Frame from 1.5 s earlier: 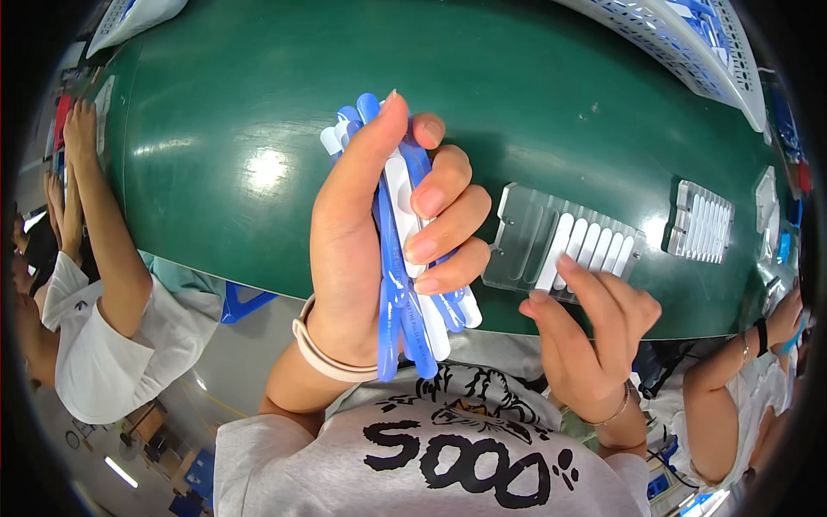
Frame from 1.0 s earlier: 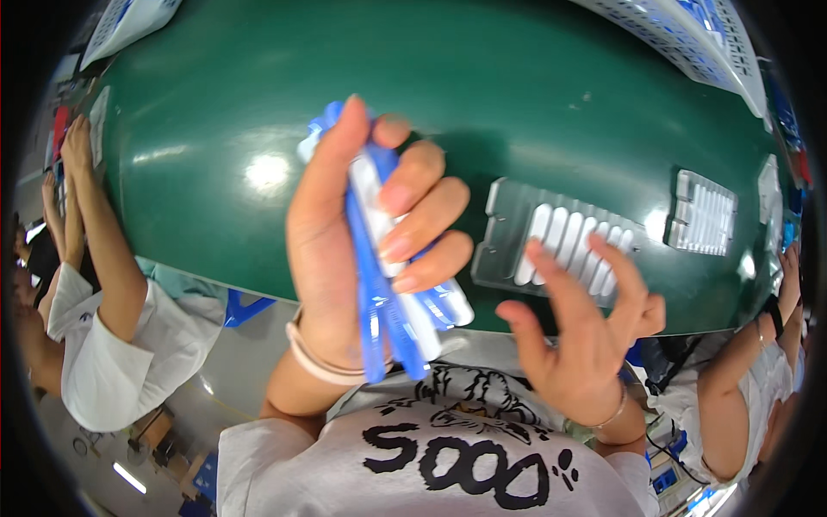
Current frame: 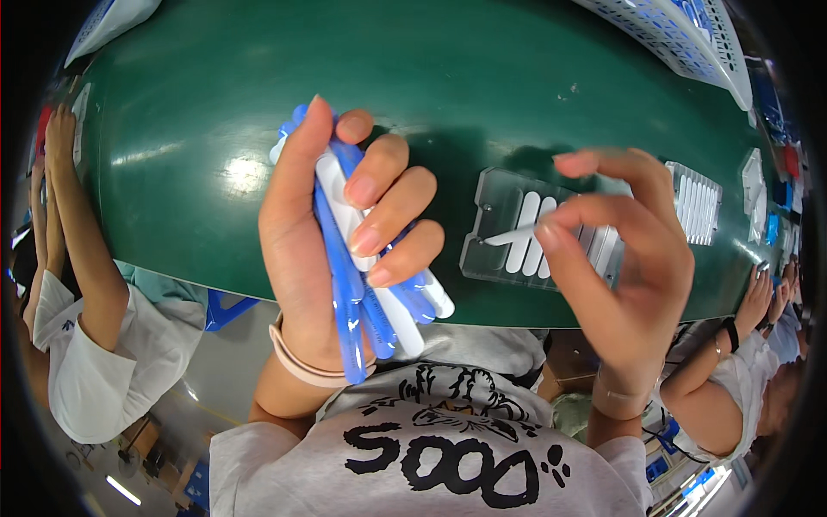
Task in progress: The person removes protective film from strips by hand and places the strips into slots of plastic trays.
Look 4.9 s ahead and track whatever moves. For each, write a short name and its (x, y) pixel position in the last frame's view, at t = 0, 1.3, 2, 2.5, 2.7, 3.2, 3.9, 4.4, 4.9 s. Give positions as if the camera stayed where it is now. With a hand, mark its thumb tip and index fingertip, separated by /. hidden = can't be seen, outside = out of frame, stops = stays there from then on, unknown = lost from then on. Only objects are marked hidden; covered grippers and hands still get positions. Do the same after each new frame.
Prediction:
bunch of blue and white strips: (355, 243) (368, 243) (437, 196) (466, 217) (433, 225) (392, 233) (397, 256) (430, 261) (441, 219)
clear slotted plastic tray: hidden (767, 176) (599, 295) (537, 232) stops
blue and white strip: (514, 235) (622, 188) hidden hidden hidden hidden hidden hidden hidden
blue and white strip: hidden hidden hidden (528, 325) (646, 265) (638, 261) (607, 218) (596, 247) (596, 247)
left hand: (307, 114)/(350, 132) (325, 95)/(370, 123) (395, 64)/(443, 83) (436, 72)/(481, 98) (396, 81)/(442, 106) (350, 97)/(401, 111) (356, 121)/(410, 148) (412, 124)/(459, 170) (409, 104)/(469, 156)
right hand: (560, 234)/(571, 222) (743, 208)/(738, 161) (605, 329)/(615, 248) (555, 352)/(561, 356) (687, 264)/(671, 252) (661, 264)/(663, 248) (604, 234)/(617, 174) (598, 227)/(609, 193) (514, 303)/(532, 287)

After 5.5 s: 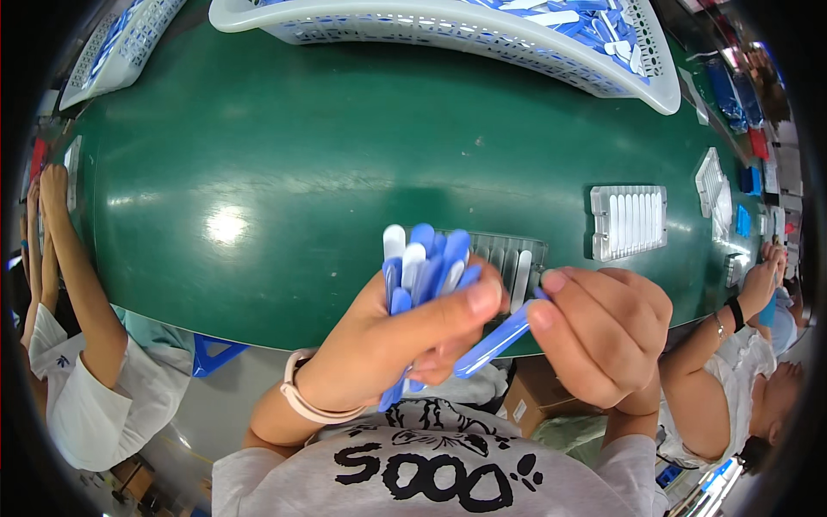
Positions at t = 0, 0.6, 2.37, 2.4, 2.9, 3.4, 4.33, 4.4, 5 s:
bunch of blue and white strips: (420, 291) (337, 282) (396, 328) (395, 328) (388, 332) (400, 333) (385, 334) (384, 330) (372, 329)
blue and white strip: (498, 339) (609, 327) (509, 267) (509, 267) (509, 267) (509, 277) (549, 254) (545, 257) (511, 277)
blue and white strip: hidden (411, 258) (502, 330) (526, 309) (498, 283) stops
left hand: (478, 269)/(489, 294) (402, 285)/(391, 273) (450, 354)/(443, 365) (449, 350)/(442, 360) (446, 345)/(425, 351) (461, 353)/(430, 359) (440, 350)/(426, 354) (437, 345)/(424, 350) (428, 346)/(413, 349)
right hand: (544, 312)/(533, 303) (568, 330)/(584, 346) (538, 310)/(542, 295) (553, 295)/(559, 280) (526, 280)/(534, 259) (523, 274)/(531, 240) (575, 249)/(571, 245) (571, 252)/(567, 249) (522, 272)/(518, 229)

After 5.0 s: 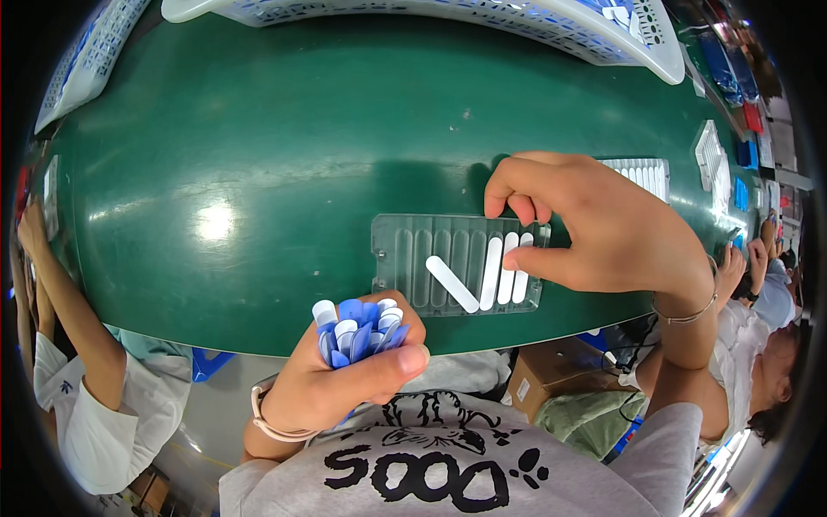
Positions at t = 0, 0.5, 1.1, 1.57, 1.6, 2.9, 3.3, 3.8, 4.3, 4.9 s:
bunch of blue and white strips: (358, 339) (370, 340) (360, 343) (358, 345) (356, 344) (340, 331) (347, 333) (396, 368) (320, 336) (330, 333)
blue and white strip: (452, 284) (452, 284) (481, 281) (521, 290) (503, 262) (481, 245) stops
blue and white strip: hidden hidden hidden hidden hidden (470, 258) (459, 268) hidden hidden (450, 287)
blue and white strip: hidden hidden hidden hidden hidden hidden hidden hidden (464, 255) (448, 264)
left hand: (420, 354)/(404, 355) (431, 359)/(406, 369) (427, 361)/(400, 372) (420, 368)/(395, 374) (422, 367)/(395, 373) (401, 357)/(408, 329) (406, 356)/(405, 333) (436, 403)/(438, 385) (375, 357)/(368, 349) (390, 369)/(369, 345)
right hand: (519, 261)/(514, 214) (483, 274)/(490, 225) (484, 294)/(495, 297) (507, 303)/(517, 309) (510, 288)/(522, 289) (483, 318)/(476, 293) (472, 330)/(469, 301) (434, 339)/(415, 314) (466, 309)/(474, 304) (457, 326)/(461, 302)

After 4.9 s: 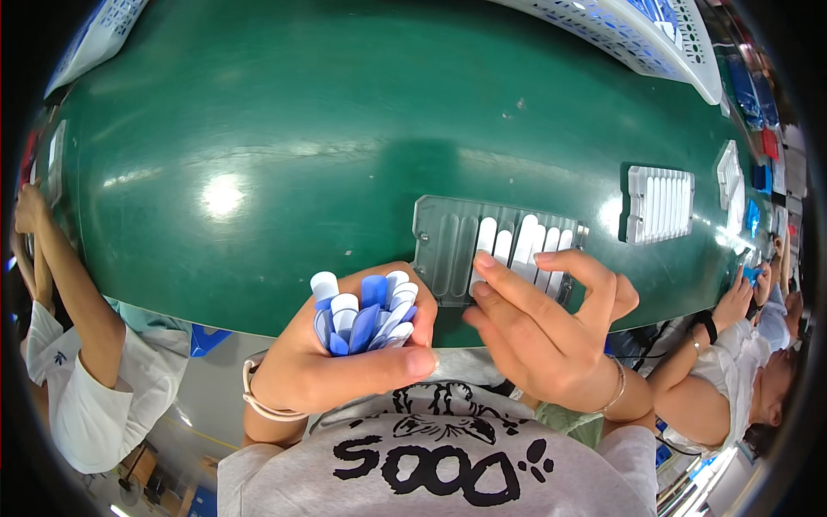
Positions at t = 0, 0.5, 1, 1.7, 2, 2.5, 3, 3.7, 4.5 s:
bunch of blue and white strips: (364, 318) (407, 355) (350, 308) (329, 273) (306, 316) (292, 315) (277, 319) (339, 345) (434, 356)
clear slotted plastic tray: (498, 255) (498, 255) (498, 255) (498, 255) (498, 255) (498, 255) (498, 255) (498, 255) (479, 269)
blue and white strip: hidden hidden (485, 234) (498, 239) (485, 233) (459, 262) (459, 262) (459, 262) (443, 264)
blue and white strip: hidden hidden (360, 231) (360, 231) (360, 231) (360, 231) (396, 213) (441, 255) (424, 264)
left hand: (429, 359)/(407, 332) (460, 385)/(458, 359) (402, 302)/(425, 302) (367, 264)/(320, 232) (358, 295)/(315, 279) (339, 299)/(303, 286) (321, 303)/(287, 289) (379, 328)/(355, 314) (425, 362)/(469, 284)
right hand: (488, 317)/(497, 293) (463, 333)/(458, 317) (550, 201)/(542, 216) (543, 230)/(542, 226) (506, 225)/(514, 202) (431, 245)/(442, 186) (407, 248)/(419, 224) (477, 329)/(504, 261) (499, 346)/(531, 252)

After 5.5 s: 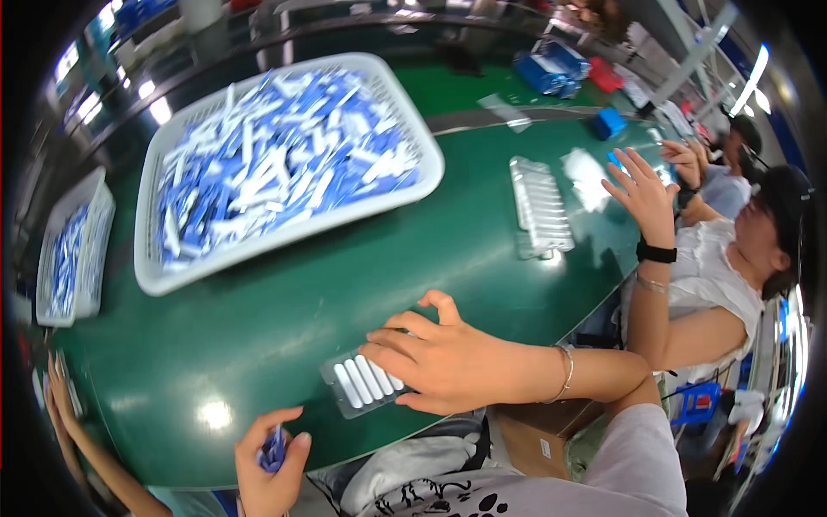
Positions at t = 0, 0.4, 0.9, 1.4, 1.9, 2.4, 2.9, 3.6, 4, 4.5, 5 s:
bunch of blue and white strips: (273, 450) (284, 424) (258, 432) (223, 450) (241, 447) (265, 444) (289, 411) (307, 395) (340, 391) (330, 391) (378, 396)
clear slotted plastic tray: (375, 377) (520, 297) stops
clear slotted plastic tray: (540, 211) (540, 211) (411, 285) (294, 376) stops
clear slotted plastic tray: (539, 204) (539, 204) (419, 271) (272, 343) (343, 376) (419, 326) (399, 335) stops
blue and white strip: (358, 381) (460, 336) (460, 336) hidden hidden hidden hidden hidden hidden hidden hidden
blue and white strip: (348, 385) (451, 341) (451, 341) hidden hidden hidden hidden hidden hidden hidden hidden
blue and white strip: hidden hidden hidden hidden hidden hidden hidden (415, 376) (412, 377) (442, 328) (424, 309)
left hand: (301, 436)/(294, 414) (326, 413)/(317, 390) (293, 418)/(285, 400) (246, 435)/(232, 406) (269, 436)/(252, 404) (296, 435)/(273, 398) (252, 360)/(264, 367) (338, 389)/(366, 373) (388, 378)/(388, 379) (349, 364)/(359, 372) (422, 390)/(410, 403)
right hand: (411, 396)/(383, 356) (581, 214)/(548, 196) (463, 282)/(417, 230) (316, 373)/(292, 299) (378, 405)/(343, 327) (438, 368)/(417, 296) (364, 454)/(344, 411) (426, 388)/(441, 378) (429, 383)/(427, 359) (455, 362)/(454, 347) (447, 372)/(437, 331)

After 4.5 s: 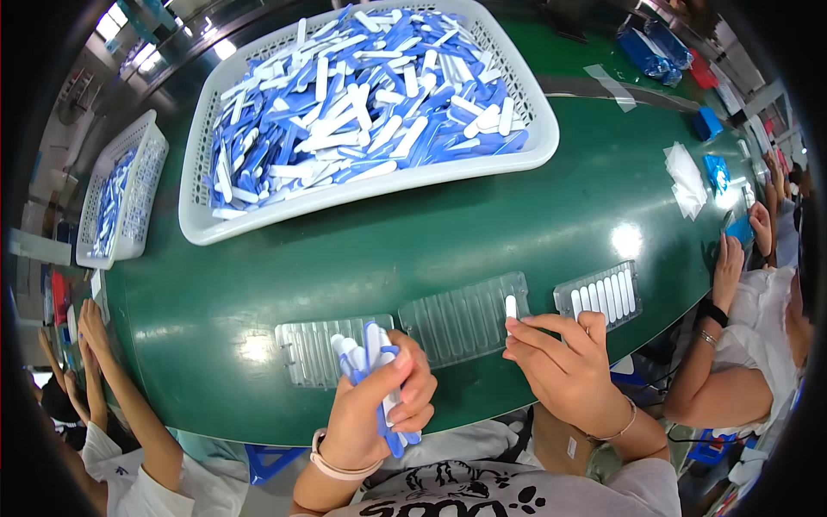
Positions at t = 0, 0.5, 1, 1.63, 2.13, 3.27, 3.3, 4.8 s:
bunch of blue and white strips: (375, 381) (428, 392) (367, 388) (413, 388) (418, 395) (400, 384) (398, 382) (353, 392)
blue and white strip: (510, 317) (497, 296) (472, 337) (484, 326) (475, 331) stops
blue and white strip: hidden hidden hidden hidden (488, 360) (482, 368) (482, 372) (488, 318)
left hand: (402, 353)/(412, 363) (479, 394)/(462, 404) (417, 387)/(404, 395) (459, 395)/(446, 403) (464, 399)/(473, 401) (451, 373)/(448, 389) (450, 374)/(446, 391) (399, 373)/(400, 386)
right hand: (517, 357)/(519, 343) (507, 371)/(508, 325) (494, 353)/(491, 326) (498, 374)/(497, 338) (500, 353)/(500, 343) (500, 364)/(498, 352) (500, 368)/(499, 355) (493, 323)/(495, 273)

